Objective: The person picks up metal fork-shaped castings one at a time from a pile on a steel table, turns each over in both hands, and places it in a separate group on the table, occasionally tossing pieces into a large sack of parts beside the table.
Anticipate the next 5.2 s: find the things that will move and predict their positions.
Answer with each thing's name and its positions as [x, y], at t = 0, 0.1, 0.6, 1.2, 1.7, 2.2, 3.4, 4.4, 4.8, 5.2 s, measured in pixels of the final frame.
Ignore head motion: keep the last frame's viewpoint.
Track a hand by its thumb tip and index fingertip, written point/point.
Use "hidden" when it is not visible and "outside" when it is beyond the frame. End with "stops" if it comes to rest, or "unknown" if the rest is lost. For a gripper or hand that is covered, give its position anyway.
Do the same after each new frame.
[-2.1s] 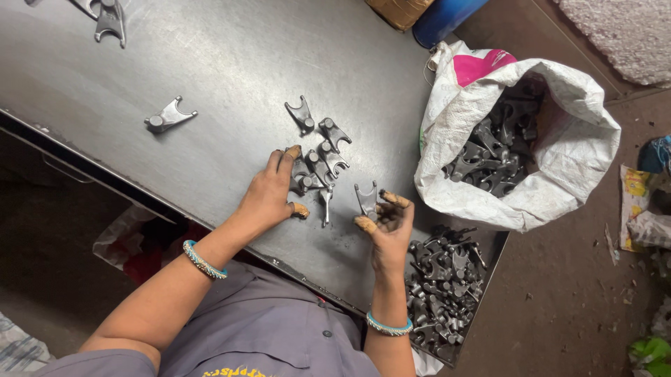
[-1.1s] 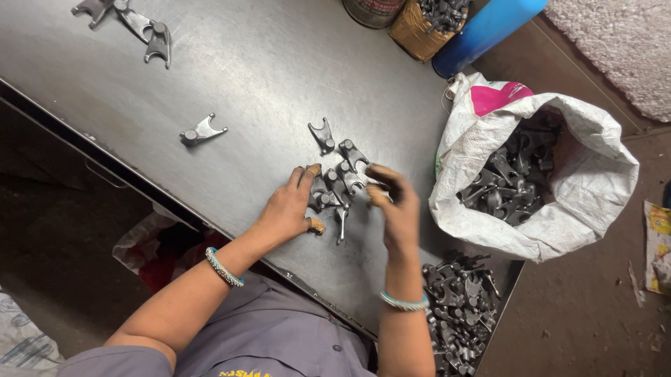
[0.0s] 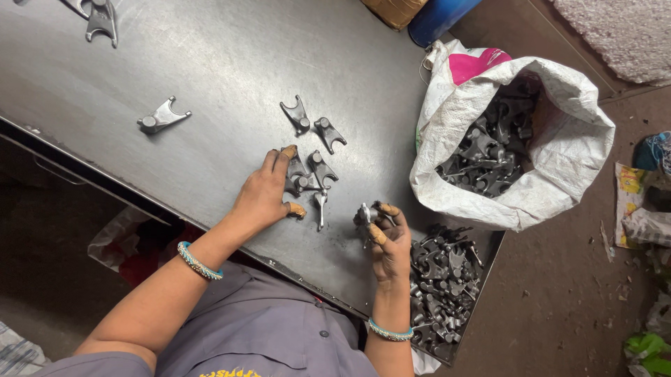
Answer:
metal fork casting: [365, 220] [364, 221] [466, 289] hidden hidden hidden hidden hidden hidden hidden
metal fork casting: [297, 115] [297, 115] [297, 115] [303, 122] [328, 156] [328, 153] [328, 153] [366, 183] [362, 198] hidden
metal fork casting: [329, 134] [329, 134] [329, 134] [329, 134] [329, 134] [363, 177] [421, 193] hidden hidden hidden
metal fork casting: [321, 168] [321, 168] [321, 168] [321, 168] [321, 168] [321, 168] [321, 168] [321, 168] [321, 168] [337, 183]
metal fork casting: [297, 169] [297, 169] [283, 163] [291, 162] [291, 162] [291, 162] [291, 162] [301, 161] stops
metal fork casting: [306, 183] [306, 183] [288, 184] [314, 193] [314, 193] [293, 184] [283, 185] hidden hidden hidden
left hand: [300, 206]/[292, 145] [300, 207]/[291, 145] [293, 191]/[282, 139] [319, 124]/[313, 110] [338, 151]/[342, 133] [304, 186]/[302, 165] [300, 198]/[301, 172] [288, 164]/[298, 131] stops
right hand: [371, 228]/[383, 207] [374, 230]/[382, 208] [448, 280]/[467, 272] outside [410, 223]/[423, 214] [350, 179]/[363, 162] [428, 205]/[418, 184] [378, 187]/[374, 177] [378, 202]/[375, 186] [324, 191]/[344, 163]

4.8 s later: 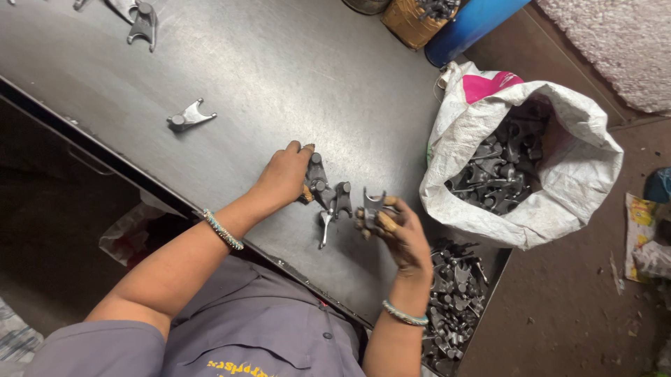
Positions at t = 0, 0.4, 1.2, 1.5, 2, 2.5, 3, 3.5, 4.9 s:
metal fork casting: [342, 199] [350, 191] [368, 234] [369, 231] [393, 242] [393, 247] [371, 246] [365, 249] outside
metal fork casting: [326, 226] [326, 226] [326, 226] [326, 226] [326, 226] [326, 226] [326, 230] [339, 231] [300, 225]
left hand: [301, 170]/[314, 141] [302, 168]/[314, 139] [299, 179]/[312, 143] [303, 183]/[312, 145] [301, 181]/[314, 142] [305, 190]/[310, 145] [339, 249]/[339, 208] [345, 251]/[342, 228] [281, 182]/[272, 163]
right hand: [387, 214]/[384, 199] [336, 200]/[356, 175] [382, 238]/[386, 216] [381, 242]/[380, 218] [397, 245]/[393, 213] [391, 248]/[394, 219] [374, 247]/[381, 222] [367, 254]/[375, 234] outside

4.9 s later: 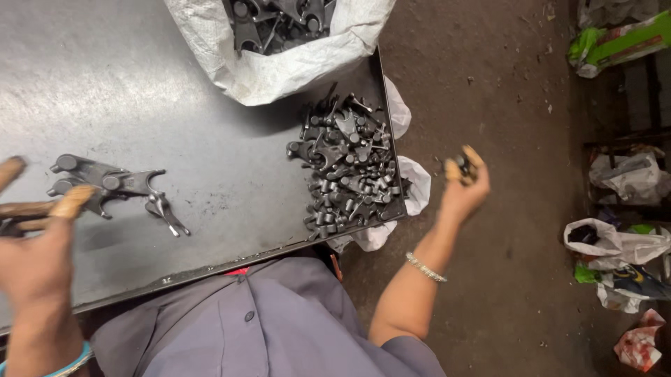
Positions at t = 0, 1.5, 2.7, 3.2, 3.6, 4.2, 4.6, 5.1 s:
metal fork casting: [166, 213] [226, 154] hidden hidden hidden hidden hidden hidden
metal fork casting: [134, 183] [134, 183] [185, 158] [184, 176] [183, 178] hidden hidden hidden
metal fork casting: [89, 170] [89, 170] [89, 170] [89, 170] [89, 170] [122, 138] [179, 157] [175, 177]
metal fork casting: [84, 195] [105, 174] [129, 169] [140, 171] [140, 171] [135, 173] [166, 174] [166, 174]
left hand: [89, 198]/[49, 191] [145, 187]/[81, 135] [162, 181]/[106, 134] [185, 186]/[173, 170] [172, 181]/[179, 175] [156, 179]/[113, 153] [160, 167]/[150, 148] [160, 168]/[162, 157]
right hand: [447, 163]/[465, 152] [207, 179]/[209, 148] [221, 142]/[215, 105] [231, 155]/[220, 126] [230, 161]/[227, 157] [151, 141]/[133, 116] [227, 138]/[215, 102] [221, 148]/[212, 146]

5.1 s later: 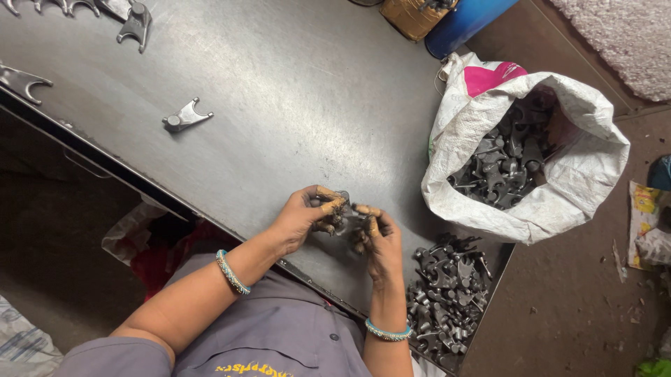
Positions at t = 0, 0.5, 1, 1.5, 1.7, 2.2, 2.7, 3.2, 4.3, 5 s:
metal fork casting: [354, 217] [458, 176] hidden hidden hidden hidden hidden hidden hidden hidden
metal fork casting: [341, 206] [341, 206] [355, 201] [356, 214] [353, 216] [399, 242] hidden hidden hidden hidden
left hand: [339, 201]/[343, 195] [320, 179]/[323, 176] [324, 185]/[327, 172] [341, 203]/[343, 198] [339, 202]/[341, 196] [337, 206]/[343, 210] [275, 162]/[278, 170] [256, 143]/[241, 116] [191, 66]/[177, 46] outside
right hand: [370, 217]/[363, 210] [429, 202]/[428, 188] [347, 209]/[360, 191] [373, 225]/[385, 202] [369, 226]/[381, 203] [398, 252]/[412, 251] outside [419, 225]/[434, 216] unknown

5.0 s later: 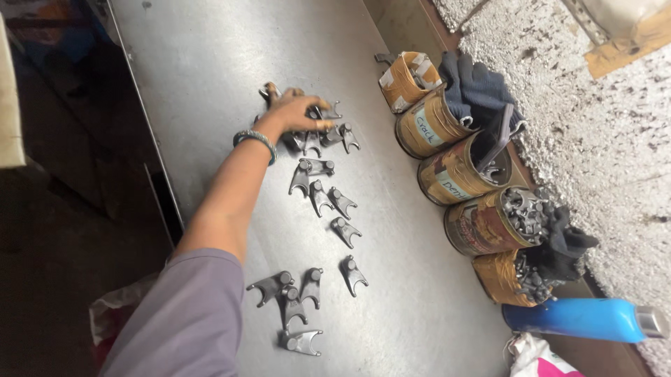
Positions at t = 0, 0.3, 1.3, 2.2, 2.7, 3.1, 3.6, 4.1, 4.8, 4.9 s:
metal fork casting: [301, 341] [301, 341] [301, 341] [301, 341] outside outside stops
metal fork casting: [269, 287] [269, 287] [269, 287] outside hidden hidden hidden hidden hidden hidden
metal fork casting: [295, 308] [295, 308] [295, 308] [295, 308] outside hidden hidden hidden hidden hidden
left hand: [340, 132]/[333, 107] [343, 216]/[349, 188] [396, 255]/[394, 231] [255, 334]/[298, 249] outside/[328, 333] outside/[356, 346] outside/[363, 355] outside outside outside

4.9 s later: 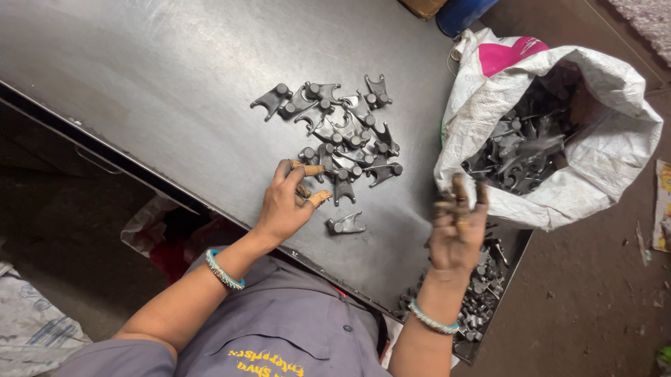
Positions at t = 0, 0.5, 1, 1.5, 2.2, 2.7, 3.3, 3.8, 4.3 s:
metal fork casting: [345, 224] [360, 221] hidden hidden hidden hidden hidden hidden hidden
metal fork casting: [384, 173] [384, 173] [384, 173] [384, 173] [384, 173] [384, 173] [381, 194] [383, 215] [388, 217]
metal fork casting: [343, 187] [343, 187] [343, 187] [367, 204] [363, 219] [362, 212] hidden hidden hidden
metal fork casting: hidden [319, 211] [342, 225] stops
left hand: [326, 195]/[318, 170] [335, 201]/[332, 183] [315, 191]/[311, 152] [318, 191]/[316, 168] [342, 206]/[347, 205] [341, 201]/[341, 196] [319, 217]/[325, 160] [336, 228]/[337, 169] [333, 212]/[331, 170]
right hand: [459, 213]/[478, 185] [358, 233]/[377, 214] [435, 202]/[448, 169] [353, 210]/[362, 190] [378, 225]/[384, 205] [380, 213]/[376, 217] [375, 206]/[388, 183] [385, 224]/[398, 210] [403, 223]/[395, 206]

